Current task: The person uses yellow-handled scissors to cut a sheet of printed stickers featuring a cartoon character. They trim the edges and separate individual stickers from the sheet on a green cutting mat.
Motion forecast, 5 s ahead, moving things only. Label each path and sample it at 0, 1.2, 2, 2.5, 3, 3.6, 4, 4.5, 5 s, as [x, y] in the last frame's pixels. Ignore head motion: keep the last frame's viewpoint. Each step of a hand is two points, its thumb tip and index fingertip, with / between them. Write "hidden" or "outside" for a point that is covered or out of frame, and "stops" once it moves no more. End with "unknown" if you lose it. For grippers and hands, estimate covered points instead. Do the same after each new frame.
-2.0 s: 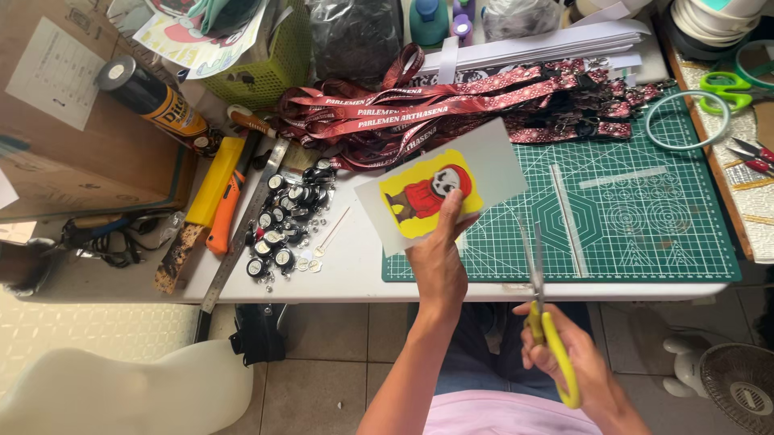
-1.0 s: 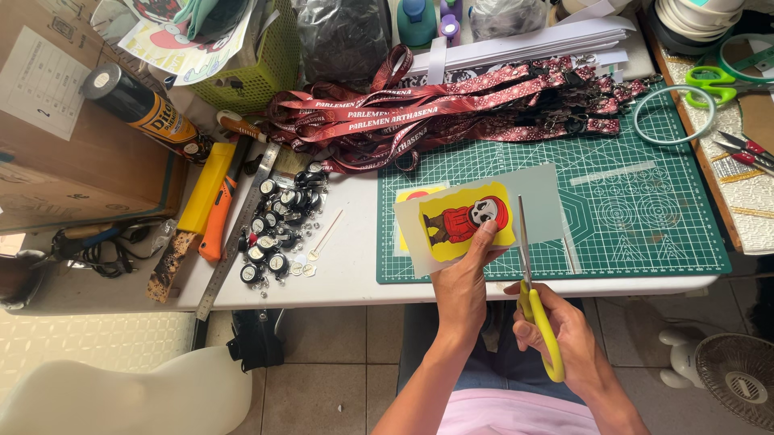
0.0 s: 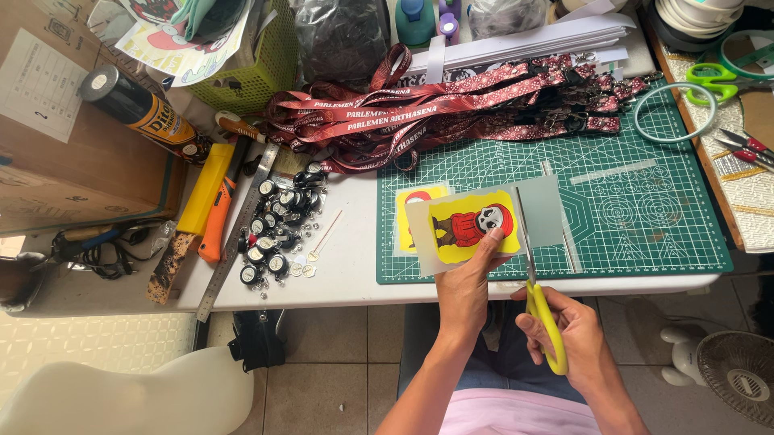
yellow-handled scissors: [535, 284] [573, 276] [629, 255] [625, 251] [521, 297] stops
laminated yellow cartoon sticker: [475, 226] [485, 237] [526, 269] [516, 262] [440, 210] [464, 224] stops
left hand: [495, 233]/[489, 220] [510, 246]/[501, 231] [496, 261]/[495, 232] [532, 279]/[531, 260] [449, 217]/[452, 209] [482, 231]/[478, 220] stops
right hand: [517, 318]/[512, 300] [555, 301]/[544, 284] [585, 290]/[605, 258] [572, 288]/[591, 255] [507, 333]/[503, 311] [505, 333]/[501, 307] [506, 330]/[501, 306] [504, 329]/[502, 311] [506, 331]/[503, 314]

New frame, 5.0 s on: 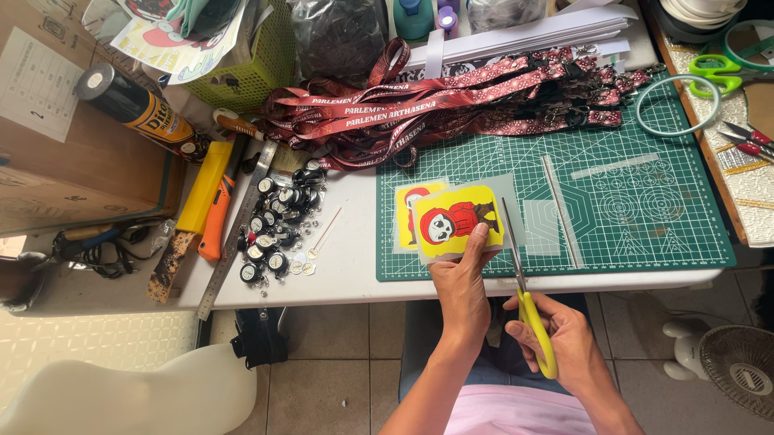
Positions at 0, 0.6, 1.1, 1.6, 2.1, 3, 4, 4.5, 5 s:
yellow-handled scissors: [522, 290] [529, 287] [531, 284] [534, 281] [538, 280] [556, 208] [467, 214] stops
laminated yellow cartoon sticker: [461, 220] [471, 227] [475, 233] [480, 236] [455, 224] [415, 213] [408, 214] stops
bunch of clear laminate offcuts: [560, 215] [560, 215] [560, 215] [560, 215] [560, 215] [560, 215] [560, 215] [511, 220] [514, 244]
left hand: [479, 226]/[481, 218] [493, 238]/[496, 231] [499, 241]/[499, 234] [502, 246]/[500, 234] [482, 237]/[480, 230] [401, 214]/[387, 196] [402, 223]/[394, 207] stops
right hand: [506, 326]/[504, 309] [514, 319]/[510, 307] [516, 315]/[513, 307] [519, 313]/[515, 305] [524, 313]/[521, 300] [567, 240]/[574, 213] [584, 184]/[595, 160] [509, 247]/[525, 200] [513, 298]/[513, 238]

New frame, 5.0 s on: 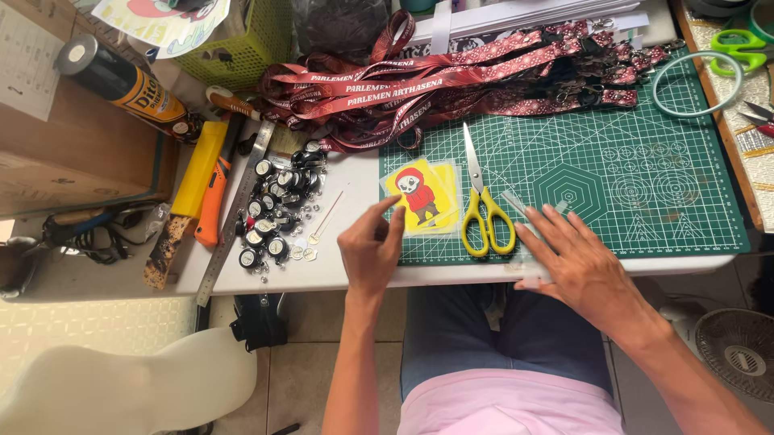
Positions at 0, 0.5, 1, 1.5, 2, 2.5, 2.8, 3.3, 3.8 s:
bunch of clear laminate offcuts: [532, 236] [547, 252] [624, 229] [605, 310] [631, 335] [711, 339] [679, 312] [556, 305] [440, 356]
left hand: [402, 210]/[396, 195] [546, 299]/[549, 289] [528, 287]/[547, 262] [548, 301]/[558, 290] [568, 263]/[552, 273] [647, 260]/[662, 263] [682, 347]/[656, 291] [551, 296]/[562, 273] [429, 333]/[444, 301]
right hand: [518, 286]/[520, 224] [565, 266]/[543, 244] [616, 221]/[609, 209] [585, 315]/[573, 291] [603, 341]/[591, 321] [686, 345]/[670, 328] [640, 320]/[628, 307] [562, 283]/[553, 265] [465, 292]/[461, 292]

